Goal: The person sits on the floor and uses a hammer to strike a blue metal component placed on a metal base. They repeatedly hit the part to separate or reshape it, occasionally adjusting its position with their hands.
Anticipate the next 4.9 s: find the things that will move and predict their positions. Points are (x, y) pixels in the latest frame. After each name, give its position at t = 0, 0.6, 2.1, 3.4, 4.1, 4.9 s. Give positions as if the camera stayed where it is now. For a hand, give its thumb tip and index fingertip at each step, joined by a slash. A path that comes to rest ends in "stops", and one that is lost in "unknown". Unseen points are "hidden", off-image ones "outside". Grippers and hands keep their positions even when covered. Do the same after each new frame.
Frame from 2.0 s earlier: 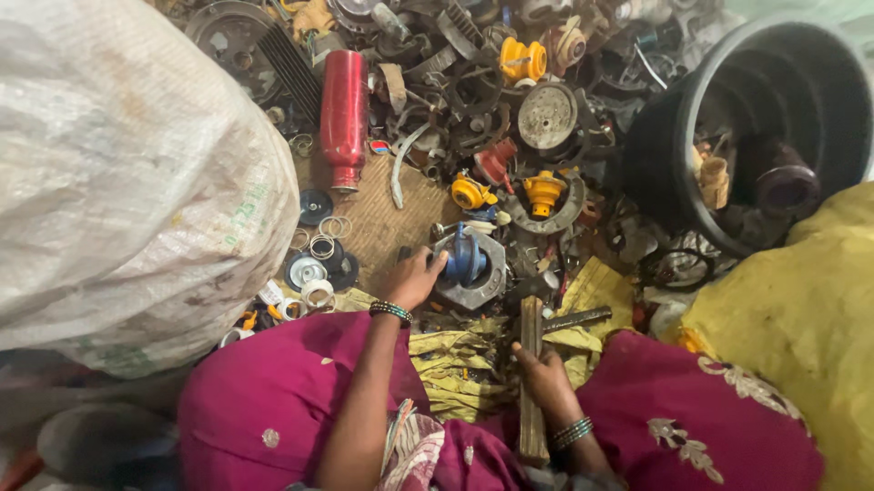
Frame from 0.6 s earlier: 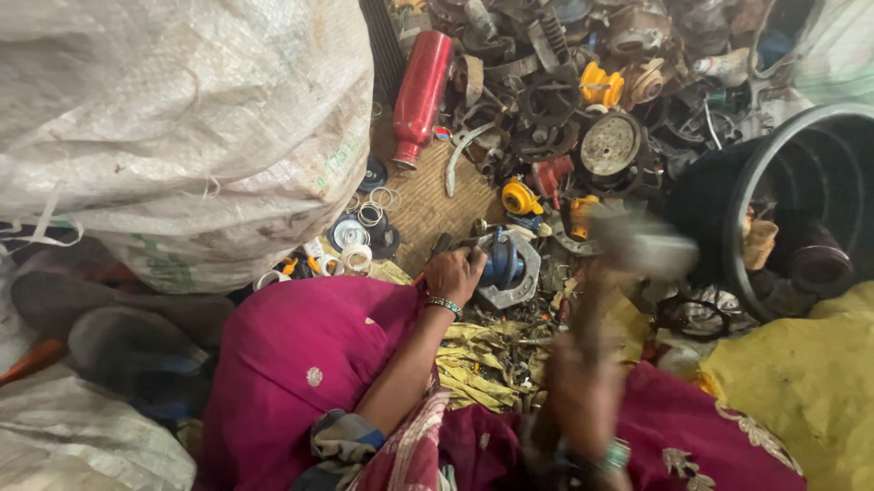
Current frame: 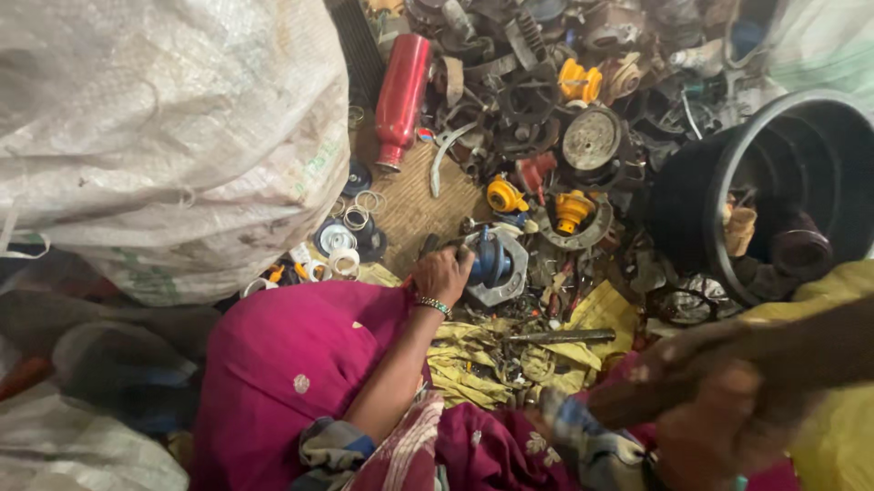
wooden-handled hammer: (806, 357) (799, 367) (806, 370) (628, 313) (620, 304) (600, 312)
right hand: (691, 373)/(714, 344) (731, 385)/(708, 355) (776, 403)/(755, 370) (616, 346)/(610, 343) (606, 338)/(601, 329) (591, 341)/(582, 343)

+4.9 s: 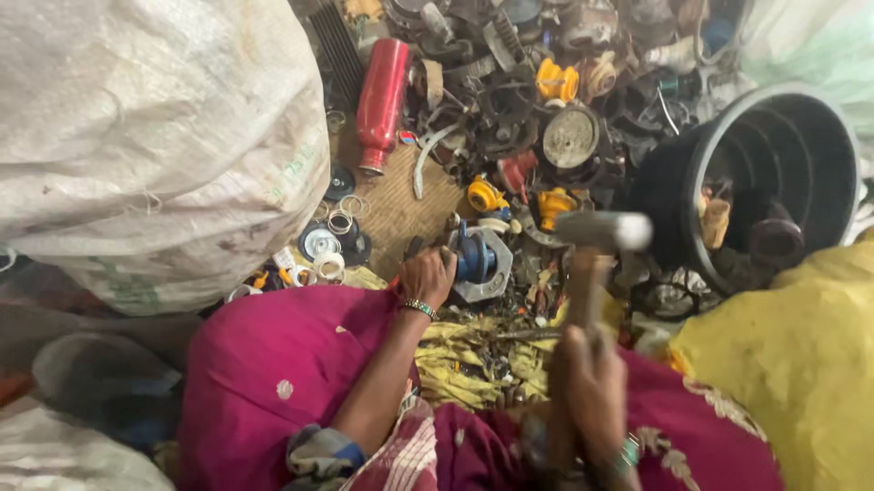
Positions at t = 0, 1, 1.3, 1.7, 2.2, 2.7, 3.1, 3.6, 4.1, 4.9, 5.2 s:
wooden-handled hammer: (584, 307) (735, 292) (614, 303) (538, 331) (515, 337) (512, 338) (512, 330) (541, 320) (620, 297) (515, 314) (633, 305)
left hand: (450, 251)/(442, 265) (445, 246)/(439, 261) (449, 251)/(440, 264) (443, 248)/(435, 261) (465, 247)/(442, 257) (454, 256)/(441, 249) (452, 257)/(435, 250) (455, 256)/(442, 243) stops
right hand: (577, 336)/(568, 339) (667, 339)/(669, 322) (573, 337)/(597, 348) (530, 339)/(528, 343) (502, 347)/(502, 368) (501, 347)/(500, 365) (499, 343)/(497, 351) (527, 345)/(530, 334) (572, 324)/(582, 317) (502, 333)/(506, 322) (593, 338)/(614, 321)

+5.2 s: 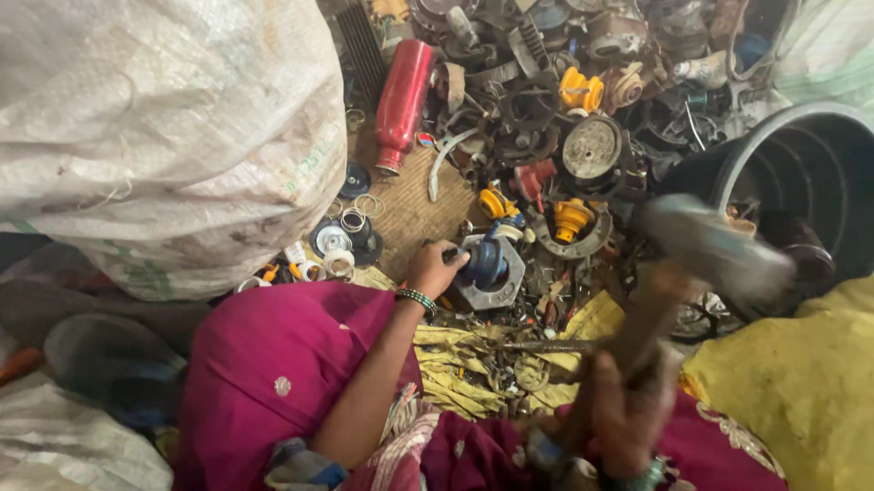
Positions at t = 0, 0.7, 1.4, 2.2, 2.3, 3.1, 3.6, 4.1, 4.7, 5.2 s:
wooden-handled hammer: (649, 325) (672, 319) (594, 317) (658, 315) (809, 387) (817, 413) (565, 319) (797, 391) (527, 339) (525, 342)
left hand: (467, 256)/(454, 248) (468, 257)/(455, 252) (470, 254)/(456, 251) (469, 254)/(454, 253) (468, 255)/(453, 254) (471, 253)/(456, 251) (474, 246)/(455, 239) (473, 256)/(455, 254) (468, 256)/(451, 253) (486, 275)/(468, 258)
right hand: (605, 356)/(627, 340) (633, 357)/(630, 349) (577, 349)/(573, 347) (632, 355)/(621, 350) (740, 380)/(722, 358) (781, 382)/(766, 351) (560, 344)/(567, 325) (652, 352)/(645, 345) (525, 349)/(515, 360) (522, 351)/(512, 361)

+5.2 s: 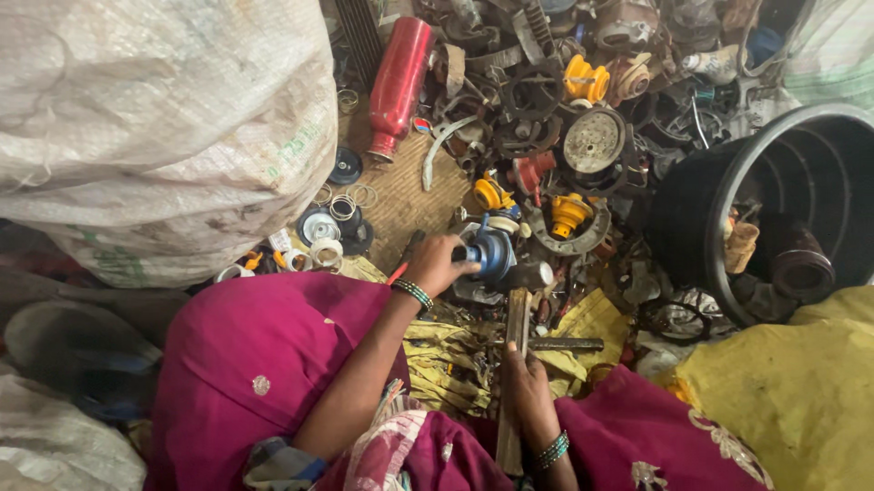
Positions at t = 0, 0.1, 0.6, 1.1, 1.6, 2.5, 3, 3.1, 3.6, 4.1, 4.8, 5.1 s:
wooden-handled hammer: (516, 337) (516, 337) (517, 337) (517, 337) (519, 337) (812, 408) (585, 331) (636, 333) (535, 322) (537, 322) (492, 298) (492, 298)
left hand: (479, 268)/(462, 250) (481, 259)/(464, 249) (475, 241)/(467, 257) (458, 226)/(455, 258) (470, 245)/(470, 236) (472, 256)/(463, 240) (473, 259)/(464, 240) (471, 260)/(464, 240) (468, 248)/(459, 237) (432, 206)/(429, 187) (583, 399)/(594, 327) (597, 367)/(609, 323)
right hand: (513, 346)/(502, 356) (512, 345)/(501, 357) (513, 346)/(503, 368) (513, 347)/(503, 356) (503, 347)/(501, 361) (712, 391)/(737, 382) (566, 351)/(567, 343) (599, 360)/(607, 350) (521, 340)/(531, 334) (535, 328)/(526, 328) (660, 185)/(613, 177) (625, 189)/(585, 184)

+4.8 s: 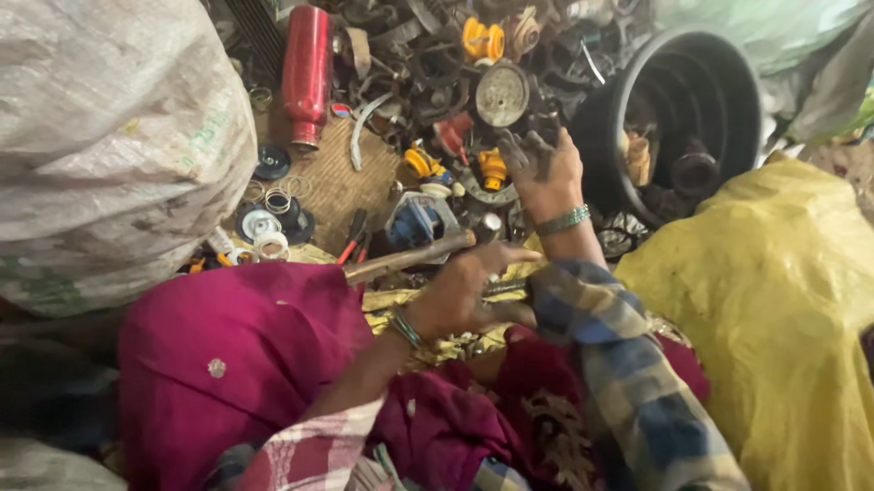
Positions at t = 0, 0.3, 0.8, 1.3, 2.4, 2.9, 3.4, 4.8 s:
left hand: (526, 319)/(526, 256) (537, 292)/(539, 251) (544, 290)/(539, 272) (546, 309)/(538, 275) (575, 339)/(571, 315) (605, 353)/(611, 326) (578, 318)/(574, 296) (551, 342)/(557, 333)
right hand: (565, 124)/(526, 126) (536, 133)/(501, 137) (461, 158)/(450, 169) (448, 188)/(453, 163) (432, 231)/(414, 201) (465, 171)/(486, 153) (500, 126)/(494, 126) (546, 128)/(543, 120)

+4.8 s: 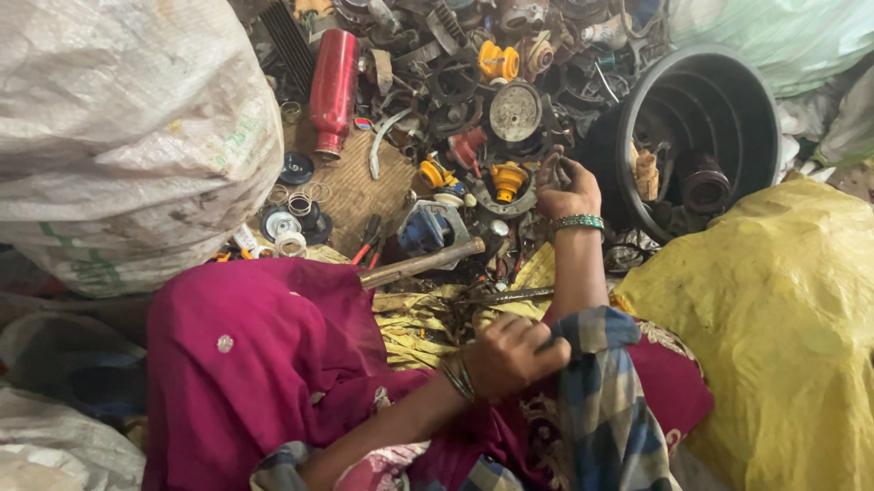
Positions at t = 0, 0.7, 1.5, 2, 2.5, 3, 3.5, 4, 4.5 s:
blue metal regulator part: (423, 232) (423, 232) (423, 232) (423, 232) (423, 232) (428, 235) (423, 217) (410, 199) (403, 200)
left hand: (557, 354)/(563, 345) (549, 361)/(548, 357) (584, 342)/(572, 312) (606, 379)/(610, 348) (439, 258)/(435, 233) (441, 269)/(415, 222) (439, 249)/(423, 233) (399, 204)/(416, 214) (420, 226)/(394, 190)
right hand: (559, 145)/(556, 138) (611, 129)/(615, 122) (456, 221)/(456, 209) (472, 231)/(473, 220) (487, 246)/(478, 243) (456, 274)/(434, 282) (436, 276)/(423, 295) (439, 270)/(401, 282) (451, 277)/(441, 274)

